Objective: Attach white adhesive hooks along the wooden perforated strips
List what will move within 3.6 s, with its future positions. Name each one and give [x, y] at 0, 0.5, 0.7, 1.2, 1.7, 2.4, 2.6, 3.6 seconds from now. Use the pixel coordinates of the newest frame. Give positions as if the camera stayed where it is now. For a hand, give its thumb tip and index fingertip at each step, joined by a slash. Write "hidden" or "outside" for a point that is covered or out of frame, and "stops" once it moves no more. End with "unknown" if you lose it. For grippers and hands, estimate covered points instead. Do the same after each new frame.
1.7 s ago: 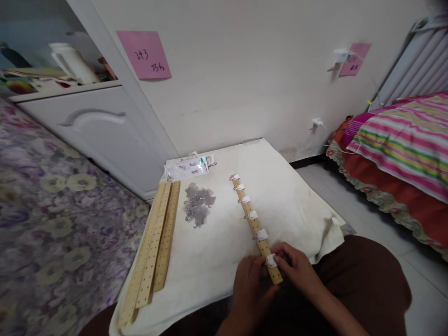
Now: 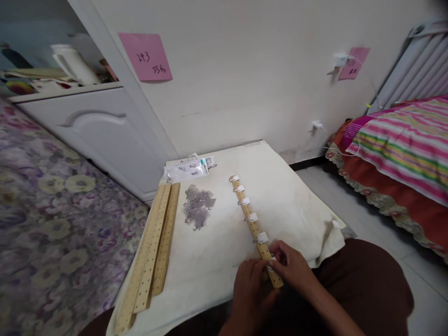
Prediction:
left hand: [272, 292]/[270, 265] [272, 292]/[269, 263] [278, 297]/[267, 265] [254, 248]/[255, 240] [252, 243]/[256, 243] [250, 243]/[255, 243] stops
right hand: [272, 262]/[271, 256] [274, 258]/[273, 255] [277, 248]/[273, 240] [267, 242]/[261, 231] [266, 240]/[260, 234] [262, 236]/[262, 234] stops

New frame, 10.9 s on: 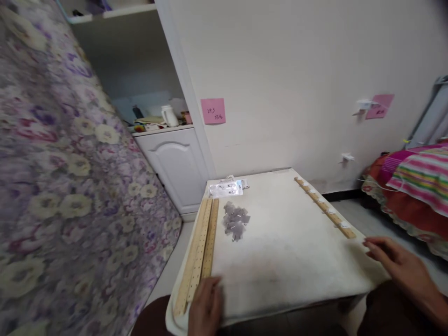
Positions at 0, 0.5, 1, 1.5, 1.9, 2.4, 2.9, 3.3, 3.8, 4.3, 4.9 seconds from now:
wooden perforated strip: [210, 239] [210, 239] [210, 239] [210, 239] [210, 239] [216, 239] [215, 236] [241, 237] [265, 249] [276, 274] [272, 269]
left hand: [220, 289]/[221, 281] [193, 300]/[187, 285] [190, 300]/[184, 281] [189, 297]/[182, 281] [209, 285]/[210, 270] [215, 277]/[209, 255] [214, 256]/[214, 259] [274, 284]/[267, 273] [308, 299]/[303, 280] [220, 262]/[213, 256] [222, 265]/[214, 259]
right hand: [369, 246]/[365, 243] [297, 265]/[297, 270] [296, 266]/[296, 270] [297, 265]/[297, 270] [297, 265]/[296, 269] [297, 266]/[295, 269] [297, 266]/[295, 270] [292, 271]/[283, 260] [295, 278]/[281, 263] [313, 282]/[299, 275] [310, 279]/[300, 272]

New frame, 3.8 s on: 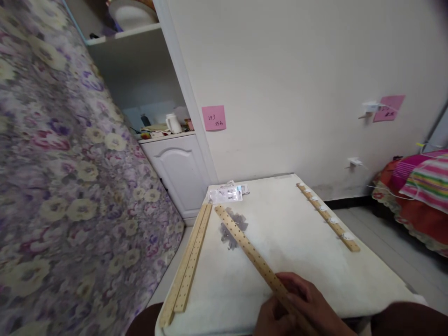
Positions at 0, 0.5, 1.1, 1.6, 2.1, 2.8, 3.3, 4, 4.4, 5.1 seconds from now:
wooden perforated strip: [258, 261] [268, 289] [265, 283] [268, 271] [266, 270] [266, 270] [266, 273] [266, 268] [265, 264] [265, 263]
left hand: [301, 321]/[299, 297] [212, 273]/[207, 265] [215, 275]/[209, 268] [217, 275]/[211, 266] [217, 276]/[213, 267] [216, 281]/[214, 267] [216, 283]/[213, 268] [214, 277]/[212, 263] [215, 273]/[213, 261] [213, 271]/[211, 259]
right hand: [288, 295]/[275, 277] [309, 302]/[295, 291] [307, 298]/[296, 289] [300, 279]/[290, 267] [296, 275]/[286, 263] [306, 278]/[299, 265] [305, 278]/[298, 267] [307, 273]/[300, 262] [306, 269]/[299, 258] [319, 267]/[312, 256]

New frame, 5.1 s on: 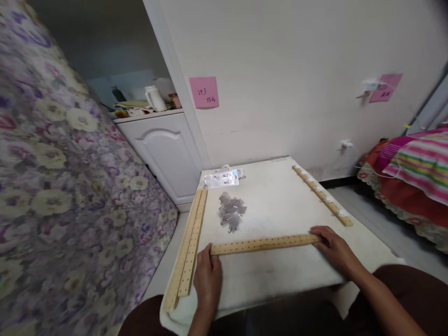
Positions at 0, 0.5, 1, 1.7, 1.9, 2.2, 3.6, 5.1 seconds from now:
wooden perforated strip: [267, 244] [271, 247] [268, 248] [269, 250] [271, 250] [273, 249] [276, 249] [277, 250]
translucent adhesive hook: hidden hidden hidden [234, 226] [233, 227] [227, 235] [217, 252] [218, 254]
left hand: [214, 255]/[211, 244] [213, 256]/[211, 245] [211, 259]/[210, 247] [211, 261]/[209, 249] [211, 260]/[209, 250] [210, 257]/[212, 252] [213, 259]/[214, 254] [215, 260]/[217, 253]
right hand: [317, 242]/[310, 233] [319, 248]/[313, 240] [297, 228]/[295, 226] [234, 224]/[238, 228] [234, 223]/[237, 227] [230, 229]/[232, 231] [222, 243]/[221, 246] [222, 243]/[221, 246]

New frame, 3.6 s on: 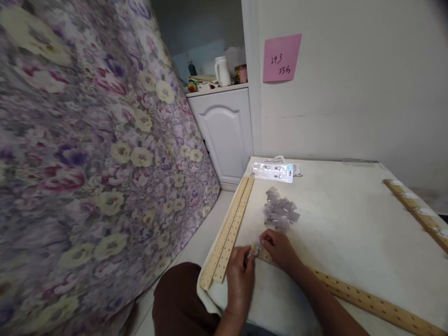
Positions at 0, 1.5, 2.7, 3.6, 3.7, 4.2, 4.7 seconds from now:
wooden perforated strip: [343, 290] [352, 300] [362, 304] outside outside outside outside
translucent adhesive hook: [256, 247] [257, 250] [257, 249] [258, 247] [258, 245] [256, 240] [257, 238]
left hand: [252, 255]/[254, 249] [255, 257]/[257, 251] [255, 256]/[258, 253] [251, 256]/[249, 244] [250, 256]/[249, 245] [245, 256]/[243, 241] [245, 256]/[244, 242]
right hand: [264, 241]/[261, 243] [264, 241]/[261, 243] [260, 247]/[259, 238] [319, 286]/[316, 272] [328, 292]/[323, 278] [315, 303]/[315, 295] [306, 269]/[305, 271]

